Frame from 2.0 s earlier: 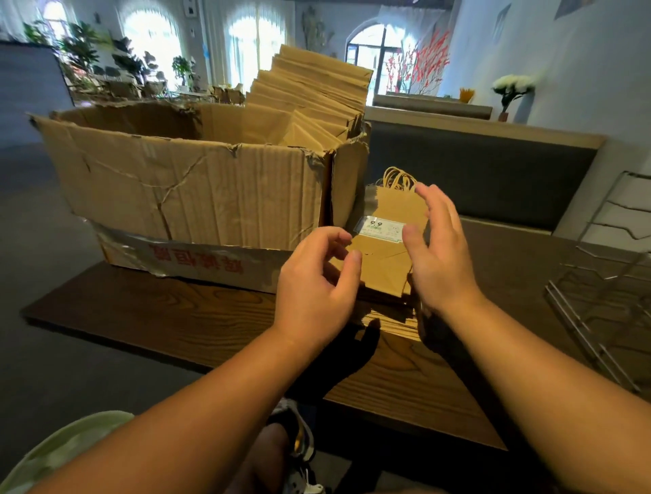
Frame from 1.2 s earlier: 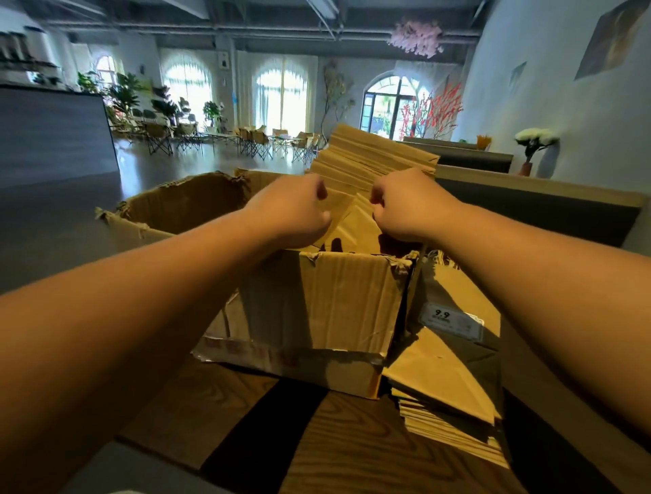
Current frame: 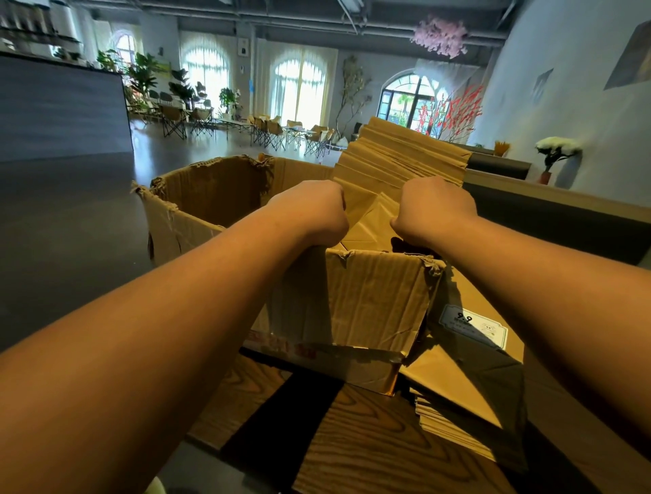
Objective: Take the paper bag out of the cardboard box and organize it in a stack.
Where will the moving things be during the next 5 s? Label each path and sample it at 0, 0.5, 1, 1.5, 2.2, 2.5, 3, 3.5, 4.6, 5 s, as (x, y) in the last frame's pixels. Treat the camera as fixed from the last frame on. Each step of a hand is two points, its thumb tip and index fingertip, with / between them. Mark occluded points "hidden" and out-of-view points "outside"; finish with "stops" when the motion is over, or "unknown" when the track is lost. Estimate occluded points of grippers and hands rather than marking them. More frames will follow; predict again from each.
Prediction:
bunch of narrow brown paper bags: (373, 226) (373, 225) (369, 223) (368, 220) (370, 225) (365, 221) (384, 191) (527, 131) outside outside
left hand: (337, 215)/(341, 206) (339, 213)/(341, 210) (343, 213)/(343, 211) (343, 214)/(342, 212) (343, 214)/(340, 212) (344, 214)/(343, 209) (352, 193)/(350, 190) (473, 171)/(435, 206) (593, 320)/(585, 300) (591, 327)/(580, 299)
right hand: (400, 218)/(410, 219) (390, 225)/(408, 224) (378, 239)/(391, 222) (369, 233)/(381, 218) (374, 231)/(395, 227) (358, 236)/(377, 235) (400, 180)/(399, 171) (563, 169)/(591, 159) outside outside

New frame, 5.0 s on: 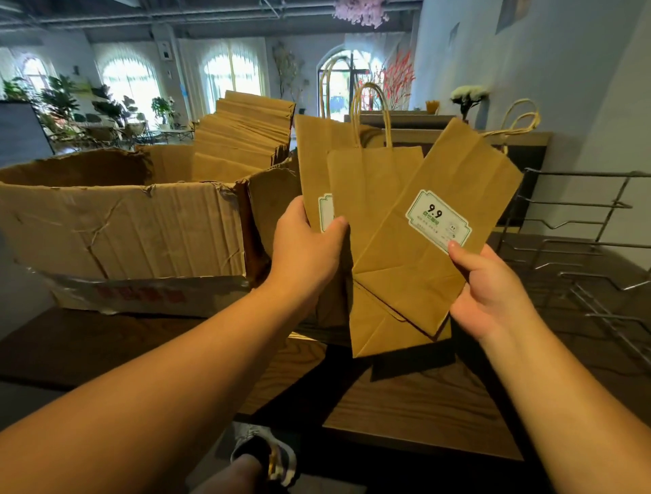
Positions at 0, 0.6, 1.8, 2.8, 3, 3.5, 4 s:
bunch of narrow brown paper bags: (402, 232) (409, 219) (453, 241) (366, 232) (349, 236) (351, 222) (354, 218)
left hand: (343, 211)/(330, 191) (389, 223)/(361, 203) (412, 302)/(389, 250) (303, 306)/(306, 256) (308, 309)/(293, 254) (312, 298)/(281, 230) (319, 293)/(275, 223)
right hand: (448, 242)/(442, 223) (412, 231)/(389, 233) (469, 284)/(472, 250) (381, 249)/(376, 236) (361, 236)/(370, 232) (364, 227)/(373, 224) (373, 225)/(369, 212)

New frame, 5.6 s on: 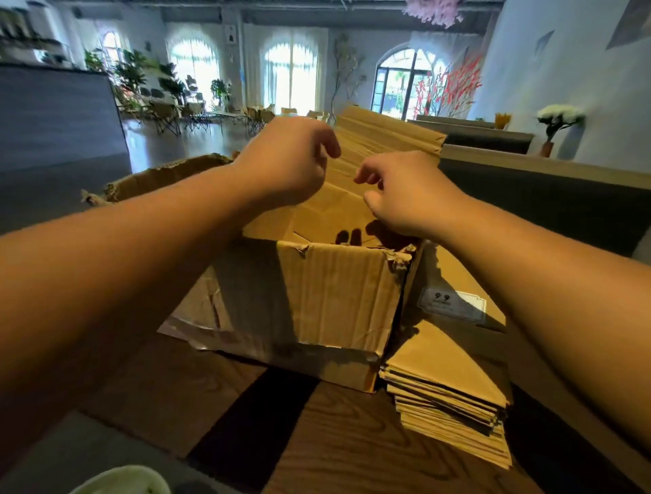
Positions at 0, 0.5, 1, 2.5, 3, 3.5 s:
bunch of wide labeled brown paper bags: (331, 209) (327, 214) (324, 220) outside outside (589, 384)
right hand: (364, 189)/(351, 172) (356, 205)/(354, 189) (347, 228)/(352, 211) outside outside outside

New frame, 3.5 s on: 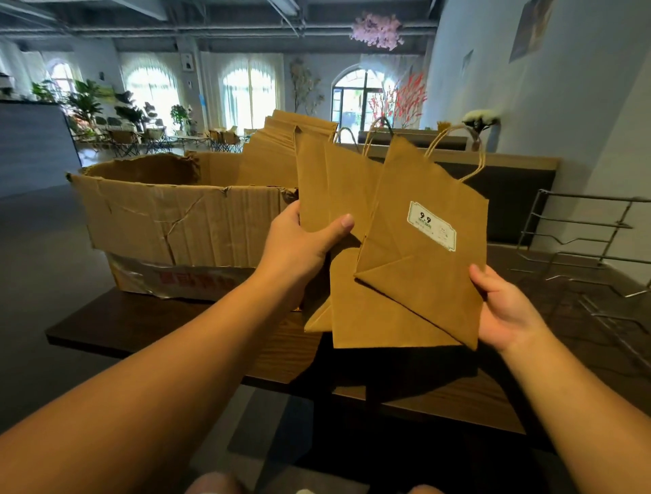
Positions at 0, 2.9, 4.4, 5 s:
bunch of wide labeled brown paper bags: (397, 244) (451, 225) (453, 247) (460, 249)
left hand: (348, 214)/(335, 202) (458, 141)/(450, 165) (401, 197)/(408, 213) (400, 208)/(413, 219)
right hand: (469, 265)/(453, 252) (477, 253)/(462, 257) (516, 268)/(510, 261) (512, 271)/(495, 257)

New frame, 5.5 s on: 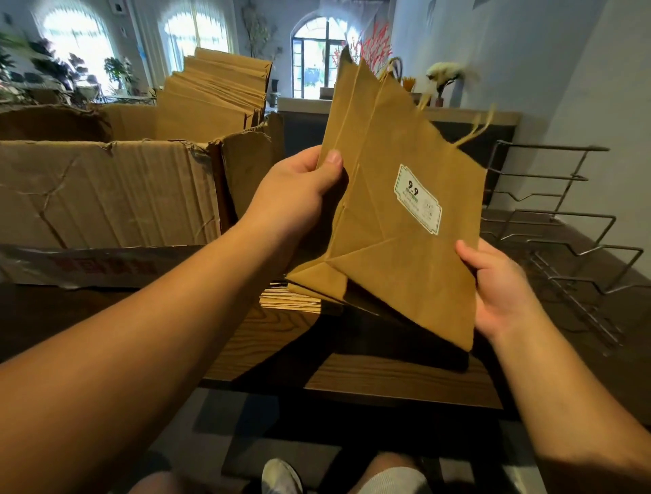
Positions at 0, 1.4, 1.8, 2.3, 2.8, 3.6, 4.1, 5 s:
bunch of wide labeled brown paper bags: (402, 214) (437, 221) (420, 253) (410, 233) (405, 276) (404, 279) (414, 278) (402, 286)
left hand: (335, 154)/(359, 161) (372, 240)/(344, 180) (338, 246)/(337, 214) (328, 256)/(336, 225) (322, 251)/(331, 224) (339, 262)/(342, 229) (440, 293)/(446, 259) (297, 142)/(295, 82)
right hand: (456, 242)/(440, 225) (489, 257)/(491, 232) (479, 269)/(464, 257) (461, 252)/(461, 245) (457, 293)/(452, 291) (445, 275)/(459, 262) (461, 281)/(476, 271) (306, 149)/(305, 102)

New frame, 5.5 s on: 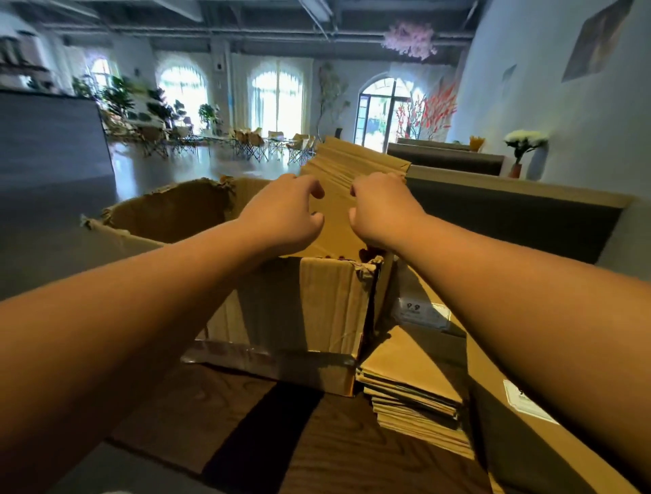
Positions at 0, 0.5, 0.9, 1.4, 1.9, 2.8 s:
bunch of wide plain brown paper bags: (336, 222) (336, 222) (332, 221) (317, 216) (315, 160) (587, 312)
left hand: (325, 213)/(322, 192) (330, 224)/(325, 205) (328, 225)/(323, 204) (328, 223)/(323, 210) (328, 198)/(342, 151) (537, 330)/(532, 289)
right hand: (355, 216)/(354, 201) (350, 226)/(357, 208) (346, 220)/(347, 201) (333, 227)/(335, 217) (378, 167)/(371, 160) (640, 387)/(616, 358)

